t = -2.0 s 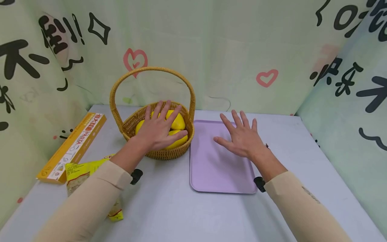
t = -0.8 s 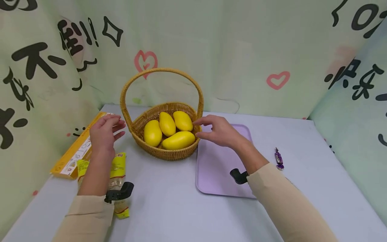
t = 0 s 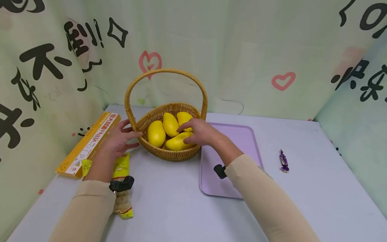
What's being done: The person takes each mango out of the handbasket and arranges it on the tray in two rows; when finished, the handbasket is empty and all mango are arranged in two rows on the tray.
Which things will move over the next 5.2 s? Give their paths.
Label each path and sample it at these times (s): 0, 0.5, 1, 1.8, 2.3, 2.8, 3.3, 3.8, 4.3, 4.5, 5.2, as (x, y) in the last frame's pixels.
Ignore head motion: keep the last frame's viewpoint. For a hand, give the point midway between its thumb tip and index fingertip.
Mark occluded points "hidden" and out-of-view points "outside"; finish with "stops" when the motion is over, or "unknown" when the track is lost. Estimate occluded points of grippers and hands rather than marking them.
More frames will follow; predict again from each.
yellow mango: (180, 142) (179, 141) (176, 141) (190, 129) (219, 128) (226, 132) (223, 133) (220, 133) (218, 134) (216, 134) (214, 134)
right hand: (187, 136) (186, 140) (184, 140) (198, 130) (226, 131) (233, 133) (230, 132) (228, 133) (224, 134) (223, 134) (220, 131)

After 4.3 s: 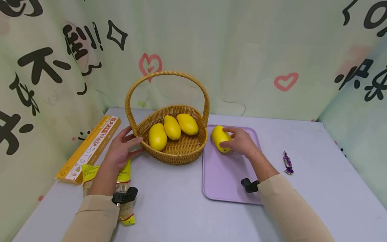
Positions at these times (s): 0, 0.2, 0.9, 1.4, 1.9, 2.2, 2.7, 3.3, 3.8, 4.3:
right hand: (227, 136) (225, 136) (222, 133) (210, 125) (195, 122) (187, 122) stops

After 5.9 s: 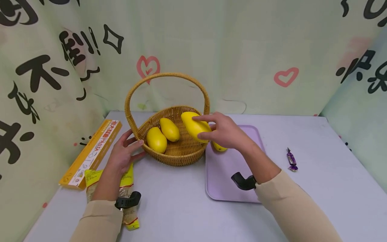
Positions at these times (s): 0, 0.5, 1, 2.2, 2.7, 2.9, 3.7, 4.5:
yellow mango: (197, 127) (211, 132) (226, 135) (251, 136) (250, 137) (250, 137) (248, 137) (246, 138)
right hand: (201, 128) (216, 133) (230, 136) (252, 137) (252, 136) (252, 136) (252, 132) (229, 125)

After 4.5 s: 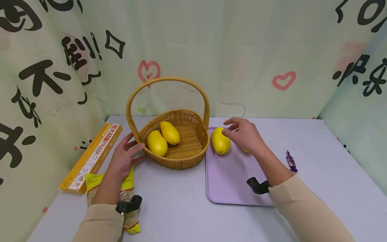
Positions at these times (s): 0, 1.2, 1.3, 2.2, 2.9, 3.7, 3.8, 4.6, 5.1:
yellow mango: (170, 133) (170, 133) (170, 133) (170, 133) (170, 133) (175, 127) (177, 126) (184, 127) (187, 130)
right hand: (228, 128) (185, 129) (184, 129) (176, 128) (173, 128) (178, 123) (179, 122) (186, 124) (189, 127)

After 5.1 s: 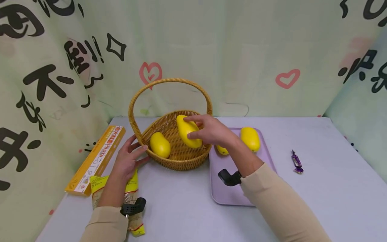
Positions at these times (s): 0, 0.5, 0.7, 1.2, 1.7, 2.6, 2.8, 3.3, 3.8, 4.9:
yellow mango: (189, 131) (195, 135) (198, 136) (207, 141) (225, 150) (234, 177) (234, 178) (232, 179) (230, 177) (227, 180)
right hand: (191, 128) (197, 132) (201, 133) (210, 138) (226, 147) (233, 173) (232, 174) (227, 174) (226, 172) (218, 151)

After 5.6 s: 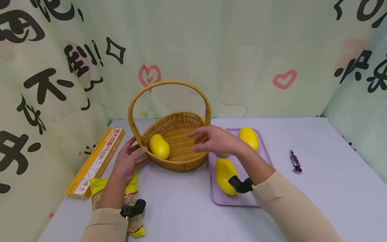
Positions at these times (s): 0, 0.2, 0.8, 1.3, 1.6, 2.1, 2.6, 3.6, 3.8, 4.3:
yellow mango: (160, 147) (160, 147) (160, 147) (160, 147) (160, 147) (160, 147) (159, 147) (166, 141) (169, 139) (175, 138)
right hand: (195, 143) (188, 141) (178, 138) (171, 135) (168, 136) (168, 135) (164, 140) (168, 136) (171, 135) (176, 133)

